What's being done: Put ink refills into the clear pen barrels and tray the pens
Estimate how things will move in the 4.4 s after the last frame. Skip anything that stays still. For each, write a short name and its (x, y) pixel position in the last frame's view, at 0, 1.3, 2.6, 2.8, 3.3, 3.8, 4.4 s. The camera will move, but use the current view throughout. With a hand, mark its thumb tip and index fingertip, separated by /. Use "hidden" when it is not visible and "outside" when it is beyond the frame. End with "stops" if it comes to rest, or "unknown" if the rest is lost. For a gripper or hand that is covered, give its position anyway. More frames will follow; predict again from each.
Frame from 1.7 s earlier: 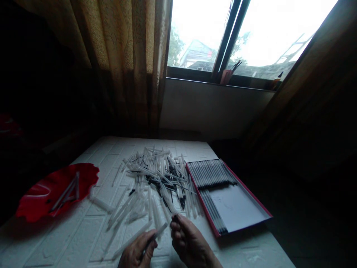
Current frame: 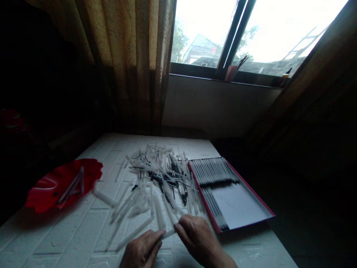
clear pen barrel: (168, 234) (169, 238) (173, 241) (173, 241) (172, 244) (171, 249) (181, 232)
left hand: (160, 245)/(166, 233) (161, 245)/(168, 236) (164, 250)/(170, 240) (164, 250)/(170, 240) (164, 250)/(170, 240) (166, 249)/(165, 245) (141, 199)/(144, 194)
right hand: (177, 224)/(181, 235) (180, 233)/(180, 239) (182, 238)/(186, 244) (181, 236)/(186, 246) (178, 251)/(171, 237) (173, 256)/(168, 243) (181, 235)/(175, 231)

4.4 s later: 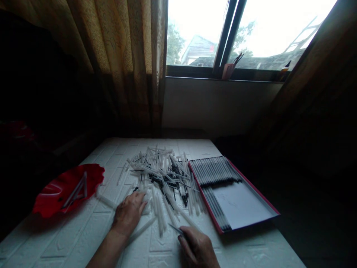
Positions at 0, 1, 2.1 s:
clear pen cap: hidden (152, 202) (163, 227)
left hand: (142, 202)/(145, 196) (154, 203)/(155, 202) (162, 223)/(159, 222)
right hand: (181, 237)/(177, 233) (184, 238)/(179, 233) (180, 239)/(177, 241)

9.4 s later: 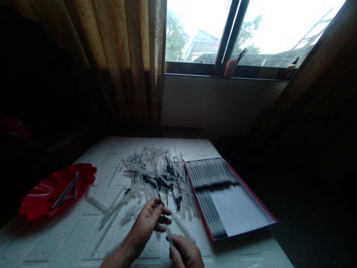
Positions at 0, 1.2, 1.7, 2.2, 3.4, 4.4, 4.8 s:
clear pen barrel: (170, 240) (182, 236) (180, 235) (177, 238) (164, 245) (169, 243) (169, 246)
black pen tip: hidden hidden hidden (163, 213) (154, 239) (149, 235) (155, 237)
left hand: (166, 202)/(163, 206) (175, 209)/(178, 209) (175, 207)/(179, 208) (165, 214)/(164, 216) (153, 239)/(155, 239) (148, 233)/(149, 232) (155, 240)/(158, 236)
right hand: (170, 246)/(162, 240) (184, 242)/(175, 232) (183, 242)/(174, 233) (178, 246)/(171, 233) (169, 253)/(165, 245) (173, 251)/(169, 242) (172, 254)/(168, 245)

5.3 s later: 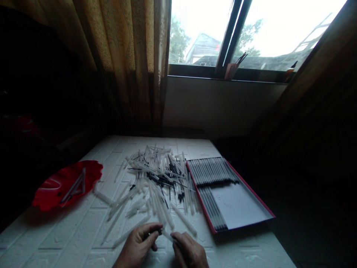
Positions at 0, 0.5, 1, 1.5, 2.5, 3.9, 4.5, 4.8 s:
clear pen barrel: (170, 237) (170, 240) (169, 242) (168, 245) (166, 241) (165, 238) stops
black pen tip: (160, 231) (159, 233) (158, 235) (157, 240) (155, 239) (152, 235) stops
left hand: (163, 232)/(164, 227) (161, 233)/(163, 229) (159, 236)/(162, 234) (156, 241)/(162, 238) (156, 239)/(160, 235) (155, 235)/(157, 232) (153, 234)/(156, 232) (152, 234)/(156, 231)
right hand: (176, 245)/(170, 236) (175, 247)/(169, 237) (174, 247)/(167, 239) (172, 249)/(168, 245) (171, 245)/(171, 241) (172, 242)/(170, 232) (176, 243)/(174, 237) (175, 242)/(172, 236)

